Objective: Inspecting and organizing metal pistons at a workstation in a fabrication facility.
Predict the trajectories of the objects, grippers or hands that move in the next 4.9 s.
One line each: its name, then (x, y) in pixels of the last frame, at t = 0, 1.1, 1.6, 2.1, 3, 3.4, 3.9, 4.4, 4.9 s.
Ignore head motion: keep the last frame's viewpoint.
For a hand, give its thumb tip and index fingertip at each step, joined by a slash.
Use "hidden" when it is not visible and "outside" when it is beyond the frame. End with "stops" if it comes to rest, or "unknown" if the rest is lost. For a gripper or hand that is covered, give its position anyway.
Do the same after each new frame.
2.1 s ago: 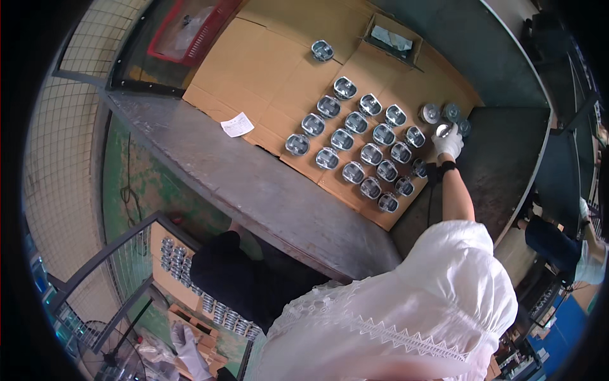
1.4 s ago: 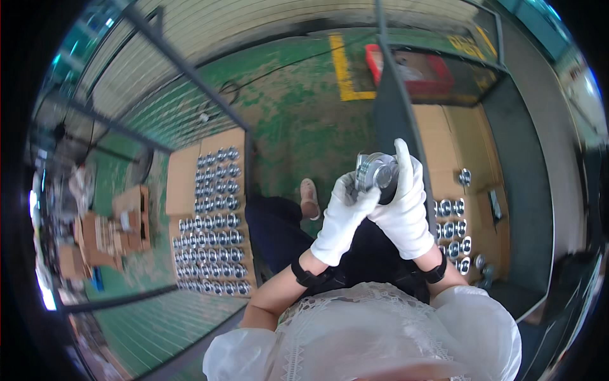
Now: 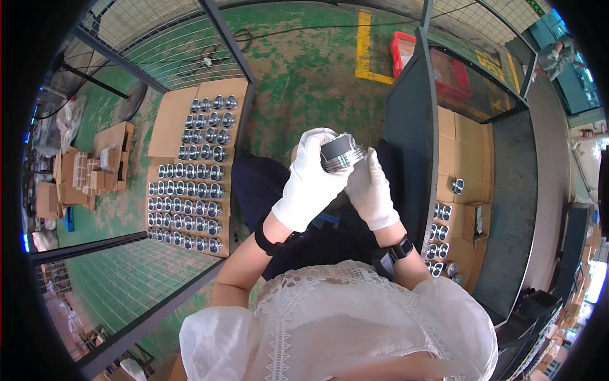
metal piston: (341, 153) (360, 151) (368, 167) (412, 181) (424, 288) (429, 284) (435, 278) stops
metal piston: (450, 269) (450, 269) (450, 269) (450, 269) (450, 269) (451, 268) (458, 264) (465, 200) (343, 141)
left hand: (343, 164)/(332, 139) (348, 157)/(331, 136) (372, 180)/(361, 147) (398, 192)/(418, 163) (281, 135)/(244, 89) (336, 124)/(314, 83) (301, 178)/(291, 152) (428, 214)/(427, 176) (331, 151)/(329, 138)
right hand: (360, 155)/(355, 144) (375, 154)/(372, 139) (399, 148)/(375, 133) (416, 181)/(414, 154) (421, 293)/(422, 290) (445, 267)/(454, 269) (450, 260)/(462, 266) (442, 207)/(483, 186) (355, 167)/(375, 134)

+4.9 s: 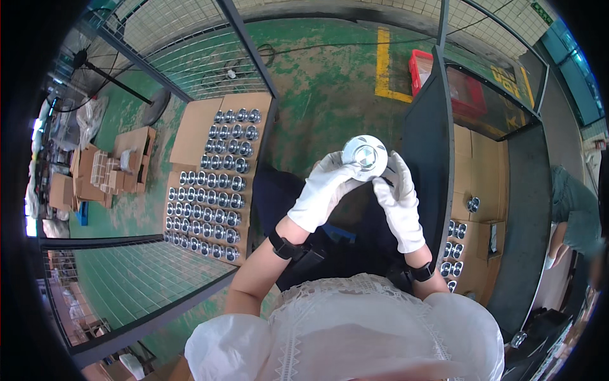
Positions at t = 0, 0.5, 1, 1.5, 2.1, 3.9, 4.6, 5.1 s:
metal piston: (364, 158) (380, 176) (403, 181) (380, 163) (383, 176) (321, 188) (304, 192) (287, 195)
small cardboard box of tools: (491, 239) (491, 239) (491, 239) (491, 239) (491, 239) (491, 239) (492, 238) (489, 200)
left hand: (353, 167)/(351, 155) (376, 193)/(374, 163) (387, 190)/(400, 165) (373, 173)/(372, 144) (381, 187)/(376, 160) (316, 179)/(323, 159) (300, 151)/(284, 163) (301, 159)/(297, 183)
right hand: (375, 183)/(394, 152) (394, 174)/(367, 167) (415, 186)/(406, 179) (395, 170)/(393, 154) (409, 172)/(373, 168) (508, 237)/(509, 234) (481, 248)/(480, 250) (475, 221)/(475, 219)

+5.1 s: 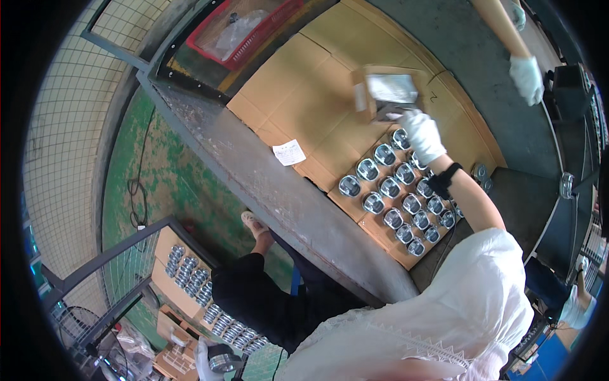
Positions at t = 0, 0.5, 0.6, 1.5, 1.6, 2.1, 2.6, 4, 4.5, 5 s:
metal piston: (222, 359) (237, 357) (238, 354) (238, 354) (238, 355) (249, 331) (260, 347) (240, 310) (179, 200) hidden
small cardboard box of tools: (390, 93) (323, 141) (324, 140) (329, 138) stops
black marker pen: hidden hidden hidden hidden (329, 131) (345, 134) (253, 231) (287, 274) (307, 231) (303, 209)
left hand: (199, 344)/(218, 344) (210, 345)/(225, 343) (212, 342)/(226, 344) (213, 342)/(225, 342) (212, 345)/(228, 344) (224, 318)/(243, 307) (229, 340)/(244, 324) (225, 305)/(213, 291) (161, 184)/(169, 192) (158, 208)/(174, 207)
right hand: (402, 124)/(401, 121) (353, 145)/(351, 143) (351, 137)/(349, 137) (316, 135)/(315, 132) (317, 138)/(317, 135) (353, 136)/(342, 152) (205, 328)/(221, 327) (248, 357)/(242, 352) (256, 284)/(252, 276) (249, 265)/(245, 252)

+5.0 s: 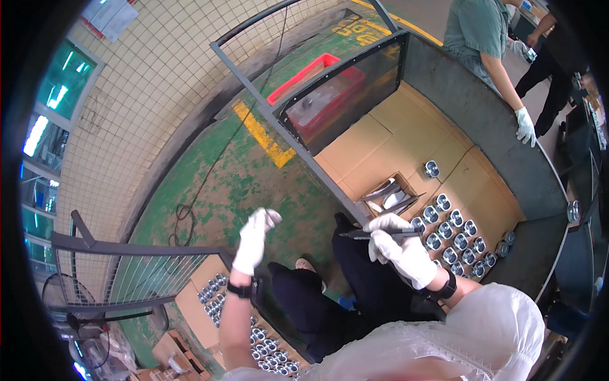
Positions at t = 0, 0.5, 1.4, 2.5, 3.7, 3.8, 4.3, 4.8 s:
metal piston: (502, 248) (502, 248) (502, 248) (502, 248) (502, 250) (500, 250) (500, 249) (486, 217)
black marker pen: (383, 234) (378, 241) (347, 246) (386, 184) stops
left hand: (261, 213)/(272, 219) (297, 312)/(316, 324) (333, 305)/(318, 311) (282, 320)/(276, 315) (262, 367)/(254, 361) outside/(251, 379) outside (336, 340)/(327, 329)
right hand: (374, 236)/(368, 232) (368, 290)/(359, 290) (343, 275)/(343, 283) (386, 217)/(389, 223) (504, 247)/(507, 246) (499, 244)/(502, 245) (497, 244)/(509, 244) (479, 220)/(499, 205)

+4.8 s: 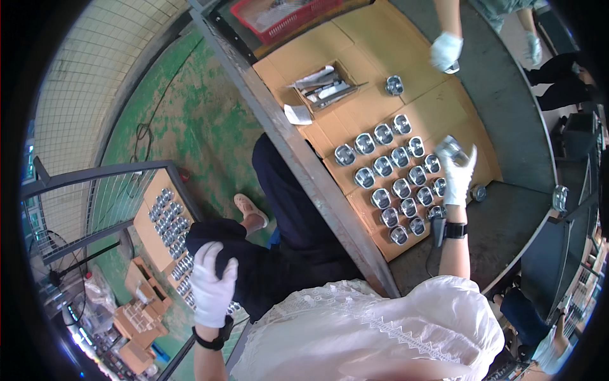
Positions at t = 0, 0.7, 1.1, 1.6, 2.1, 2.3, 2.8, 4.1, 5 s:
metal piston: (451, 152) (169, 224) (163, 224) (179, 223) (175, 226) (179, 227) (172, 234) (189, 239) (210, 203)
left hand: (232, 262)/(219, 247) (184, 230)/(180, 215) (171, 235)/(165, 216) (189, 240)/(157, 230) (195, 233)/(167, 215) (195, 234)/(159, 223) (190, 239)/(162, 234) (208, 242)/(167, 233) (213, 212)/(191, 189)
right hand: (441, 154)/(471, 145) (180, 240)/(176, 184) (193, 212)/(194, 200) (205, 192)/(190, 203) (180, 209)/(175, 211) (193, 213)/(194, 188) (182, 208)/(176, 214) (198, 196)/(180, 205) (228, 187)/(218, 156)

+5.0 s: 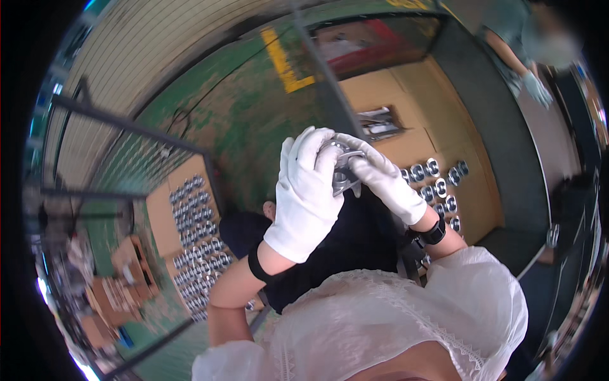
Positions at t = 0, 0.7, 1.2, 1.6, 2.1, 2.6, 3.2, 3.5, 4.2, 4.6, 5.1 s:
metal piston: (344, 167) (411, 156) (468, 210) (424, 190) (407, 219) (436, 217) (410, 195) (406, 193) (414, 173) (452, 127) (193, 198)
pair of metal pistons: hidden (392, 181) (392, 181) (392, 181) (392, 181) (392, 181) (388, 184) (391, 159) (155, 208) (197, 269) (217, 268)
left hand: (332, 178)/(337, 150) (232, 213)/(214, 192) (205, 249)/(187, 237) (240, 212)/(229, 192) (277, 62)/(292, 37) (386, 125)/(390, 119) (389, 190)/(393, 187) (391, 162)/(394, 154) (155, 207)/(148, 202) (195, 269)/(192, 271) (212, 270)/(214, 272)
right hand: (352, 162)/(339, 140) (418, 161)/(418, 162) (471, 214)/(473, 212) (427, 193)/(428, 189) (410, 219)/(412, 212) (435, 221)/(438, 212) (413, 196)/(414, 192) (408, 194)/(413, 191) (405, 174)/(410, 175) (454, 127)/(447, 110) (188, 189)/(181, 196)

